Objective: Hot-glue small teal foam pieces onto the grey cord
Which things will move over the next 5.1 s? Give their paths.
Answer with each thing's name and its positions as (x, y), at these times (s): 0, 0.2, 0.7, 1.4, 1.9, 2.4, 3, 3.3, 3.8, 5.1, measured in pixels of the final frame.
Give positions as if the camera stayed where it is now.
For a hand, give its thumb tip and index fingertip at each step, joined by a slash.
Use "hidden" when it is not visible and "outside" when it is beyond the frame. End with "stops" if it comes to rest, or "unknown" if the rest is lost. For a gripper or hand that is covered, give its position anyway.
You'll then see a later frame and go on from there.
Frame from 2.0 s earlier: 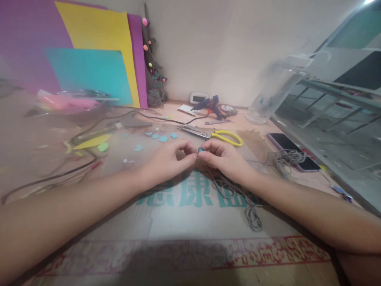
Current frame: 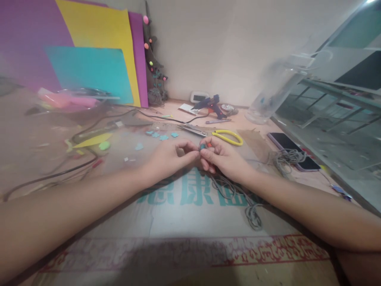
blue hot glue gun: (210, 102) (210, 102) (210, 102) (210, 102) (210, 102) (210, 102) (210, 102) (210, 102) (210, 102) (213, 95)
small teal foam piece: (202, 147) (203, 147) (202, 148) (200, 149) (200, 148) (198, 152) (198, 145) (198, 145) (197, 143) (196, 143)
grey cord: (239, 197) (239, 197) (239, 196) (238, 196) (239, 196) (239, 197) (239, 196) (239, 196) (239, 194) (236, 190)
left hand: (198, 153)/(196, 158) (197, 154)/(195, 158) (197, 153)/(197, 158) (194, 154)/(192, 158) (197, 152)/(194, 154) (197, 148)/(193, 154) (194, 149)/(192, 152) (193, 149)/(192, 153) (195, 147)/(190, 153) (192, 148)/(189, 154)
right hand: (198, 150)/(201, 149) (198, 150)/(203, 150) (201, 149)/(203, 150) (198, 151)/(199, 148) (199, 151)/(203, 152) (198, 152)/(202, 154) (200, 148)/(203, 150) (198, 158)/(196, 161) (219, 136)/(223, 143) (215, 104)/(217, 101)

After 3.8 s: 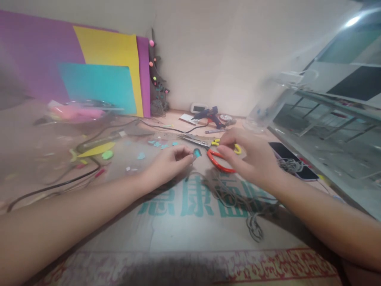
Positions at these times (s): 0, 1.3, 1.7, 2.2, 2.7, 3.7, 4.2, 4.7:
blue hot glue gun: (209, 114) (212, 107) (236, 116) (236, 159) (234, 159) (231, 159) (231, 159) (244, 147)
right hand: (218, 147)/(222, 154) (214, 115)/(216, 112) (225, 125)/(222, 128) (220, 164)/(224, 164) unknown

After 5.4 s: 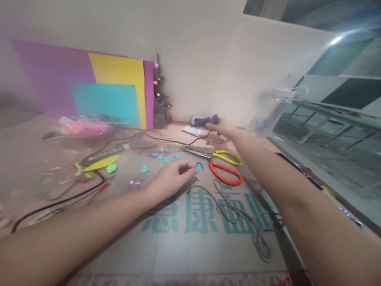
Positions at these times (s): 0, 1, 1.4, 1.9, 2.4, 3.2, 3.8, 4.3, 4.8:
grey cord: (241, 216) (245, 223) stops
left hand: (200, 169)/(192, 178) (193, 166)/(192, 172) (194, 168)/(192, 174) (196, 171)/(193, 178) (195, 164)/(194, 169) (197, 166)/(192, 175) (195, 168)/(192, 176) (195, 166)/(190, 174) (198, 169)/(195, 173)
right hand: (206, 127)/(209, 127) (197, 174)/(195, 159) (201, 169)/(197, 163) (199, 169)/(200, 168) (199, 169)/(201, 171) (200, 169)/(201, 172) (202, 169)/(206, 173) (198, 173)/(200, 173) (202, 169)/(203, 172)

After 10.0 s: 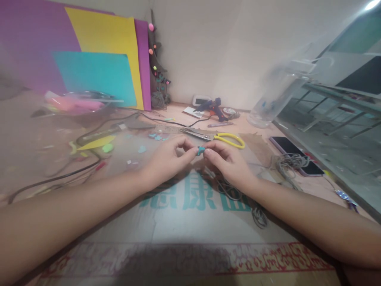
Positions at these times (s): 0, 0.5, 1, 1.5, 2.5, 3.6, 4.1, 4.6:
blue hot glue gun: (211, 106) (211, 106) (211, 106) (211, 106) (212, 107) (230, 137) (253, 134) (233, 147)
small teal foam piece: (201, 150) (201, 151) (199, 146) (197, 143) (197, 144) (193, 136) (192, 135) (189, 132)
left hand: (197, 149)/(192, 157) (198, 151)/(193, 158) (195, 145)/(190, 152) (195, 142)/(191, 149) (194, 143)/(190, 151) (189, 136)/(186, 143) (188, 136)/(186, 141) (184, 133)/(182, 140)
right hand: (202, 151)/(202, 155) (203, 150)/(203, 156) (199, 153)/(203, 157) (227, 122)/(229, 122) (214, 117)/(216, 112) (216, 149)/(204, 154) (224, 144)/(216, 146) (216, 152)/(219, 153)

